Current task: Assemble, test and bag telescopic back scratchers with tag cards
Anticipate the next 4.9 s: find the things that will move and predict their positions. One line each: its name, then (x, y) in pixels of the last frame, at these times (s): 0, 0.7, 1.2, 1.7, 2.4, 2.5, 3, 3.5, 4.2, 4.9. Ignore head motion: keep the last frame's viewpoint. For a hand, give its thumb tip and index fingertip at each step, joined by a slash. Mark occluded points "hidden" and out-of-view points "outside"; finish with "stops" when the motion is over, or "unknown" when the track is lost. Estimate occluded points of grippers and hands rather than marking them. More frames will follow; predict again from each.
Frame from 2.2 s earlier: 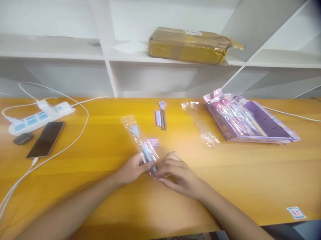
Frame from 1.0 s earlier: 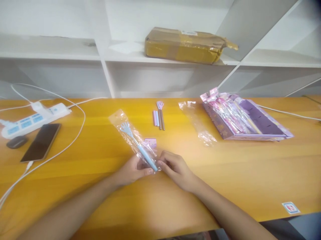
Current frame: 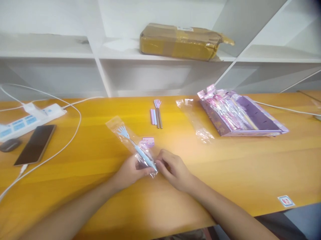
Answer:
blue back scratcher in clear bag: (134, 145) (137, 146) (140, 143) (139, 145) (150, 155) (153, 159) (156, 163) (148, 184) (149, 191) (151, 195)
pink tag card: (149, 143) (149, 143) (149, 143) (149, 143) (149, 143) (149, 143) (149, 143) (149, 143) (149, 143) (159, 143)
left hand: (155, 170)/(152, 163) (154, 170)/(153, 170) (152, 165)/(152, 171) (152, 166)/(153, 166) (157, 184)/(156, 183) (156, 187)/(156, 186) (149, 178)/(152, 172) (137, 147)/(137, 140) (138, 152)/(141, 144) (142, 152)/(143, 149)
right hand: (157, 161)/(160, 168) (154, 164)/(154, 175) (155, 159)/(155, 173) (156, 160)/(159, 172) (162, 158)/(155, 155) (162, 159)/(155, 157) (157, 164)/(157, 166) (146, 182)/(148, 184) (153, 145)/(150, 136) (162, 146)/(161, 147)

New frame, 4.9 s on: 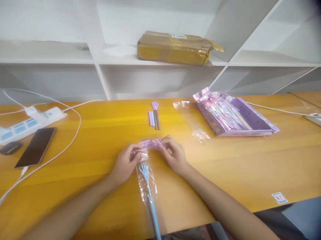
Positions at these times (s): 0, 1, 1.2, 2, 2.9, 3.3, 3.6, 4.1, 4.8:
blue back scratcher in clear bag: (149, 194) (152, 199) (154, 198) (155, 199) (155, 200) (155, 200) (155, 199) (153, 191) (154, 189)
pink tag card: (156, 143) (154, 147) (155, 145) (156, 147) (152, 156) (151, 161) (151, 161) (145, 153) (145, 152)
left hand: (141, 153)/(142, 150) (146, 164)/(144, 156) (147, 165)/(153, 157) (139, 161)/(152, 151) (137, 164)/(152, 152) (137, 162)/(150, 151) (138, 162)/(151, 150) (144, 158)/(144, 140) (140, 151)/(142, 147)
right hand: (159, 146)/(159, 148) (156, 150)/(159, 151) (157, 146)/(159, 148) (159, 148)/(161, 145) (155, 154)/(152, 152) (158, 156)/(151, 156) (157, 157)/(150, 155) (148, 168)/(149, 143) (147, 169)/(146, 146)

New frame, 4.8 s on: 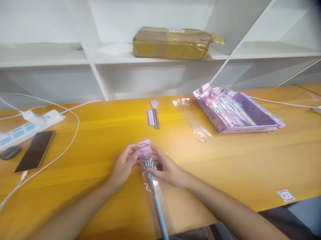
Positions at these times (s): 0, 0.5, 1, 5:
blue back scratcher in clear bag: (154, 191) (155, 196) (155, 196) (229, 107)
pink tag card: (144, 153) (143, 159) (143, 160) hidden
left hand: (139, 152)/(142, 148) (140, 152)/(144, 156) (145, 157)/(145, 157) (152, 185)/(159, 192)

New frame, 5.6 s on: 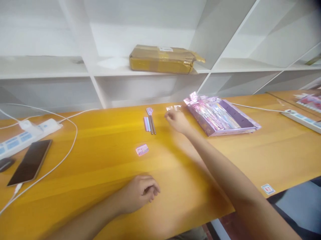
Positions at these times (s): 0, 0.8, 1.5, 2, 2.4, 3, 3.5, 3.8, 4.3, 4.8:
purple claw with metal telescopic rod: (151, 120) (151, 117) (139, 129) (144, 149) (175, 141) (168, 144) (171, 144) (171, 144) (171, 143) (169, 146)
purple scratcher handle: (145, 124) (145, 124) (137, 126) (137, 164) (142, 165) (146, 167) stops
left hand: (151, 190)/(159, 196) (150, 192)/(158, 197) (151, 193)/(159, 199) (141, 161)/(144, 164) (143, 164)/(147, 170) (146, 166)/(151, 157) (147, 169)/(153, 160) (148, 170)/(153, 161) stops
right hand: (169, 116)/(166, 118) (153, 121)/(156, 122) (140, 129)/(143, 129) (148, 150)/(147, 152) (174, 134)/(165, 144) (170, 136)/(165, 144) (169, 139)/(165, 149) (169, 140)/(164, 151) (170, 138)/(163, 148) (179, 128)/(178, 136)

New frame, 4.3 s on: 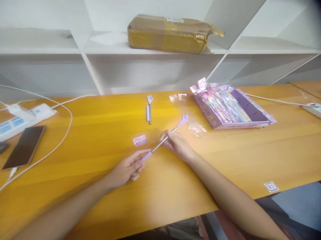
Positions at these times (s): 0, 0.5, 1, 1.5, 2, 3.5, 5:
purple claw with metal telescopic rod: (170, 135) (167, 138) (152, 139) (148, 130) (149, 131) (149, 136) (146, 140)
purple scratcher handle: (143, 159) (142, 159) (118, 146) (114, 138) (116, 138) (114, 140) (118, 143)
left hand: (143, 161)/(149, 153) (144, 161)/(148, 154) (109, 138)/(110, 136) (101, 132)/(104, 132) (103, 134)/(106, 135) (102, 135)/(104, 131) (108, 141)/(110, 134)
right hand: (169, 129)/(161, 139) (180, 118)/(179, 127) (167, 128)/(169, 137) (161, 119)/(163, 127) (163, 119)/(165, 127) (165, 126)/(167, 133) (158, 131)/(162, 139)

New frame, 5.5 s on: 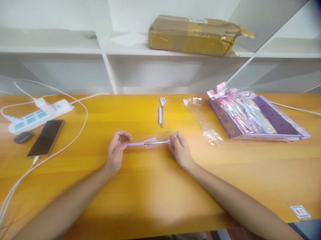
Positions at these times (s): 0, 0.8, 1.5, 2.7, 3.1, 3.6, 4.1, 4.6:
purple claw with metal telescopic rod: (160, 142) (161, 137) (158, 146) (157, 145) (147, 123) (161, 128) (157, 132) (145, 125)
purple scratcher handle: (134, 144) (138, 143) (133, 151) (134, 150) (121, 124) (120, 130) (109, 140) (104, 131)
left hand: (126, 141)/(127, 135) (139, 145)/(140, 142) (140, 152)/(138, 150) (141, 152)/(139, 149) (130, 129)/(132, 128) (136, 134)/(140, 131) (137, 134)/(134, 145) (121, 129)/(119, 139)
right hand: (170, 133)/(174, 142) (170, 137)/(169, 136) (167, 145)/(166, 147) (163, 146)/(162, 145) (159, 126)/(163, 132) (169, 125)/(182, 139) (183, 119)/(177, 133) (167, 118)/(160, 126)

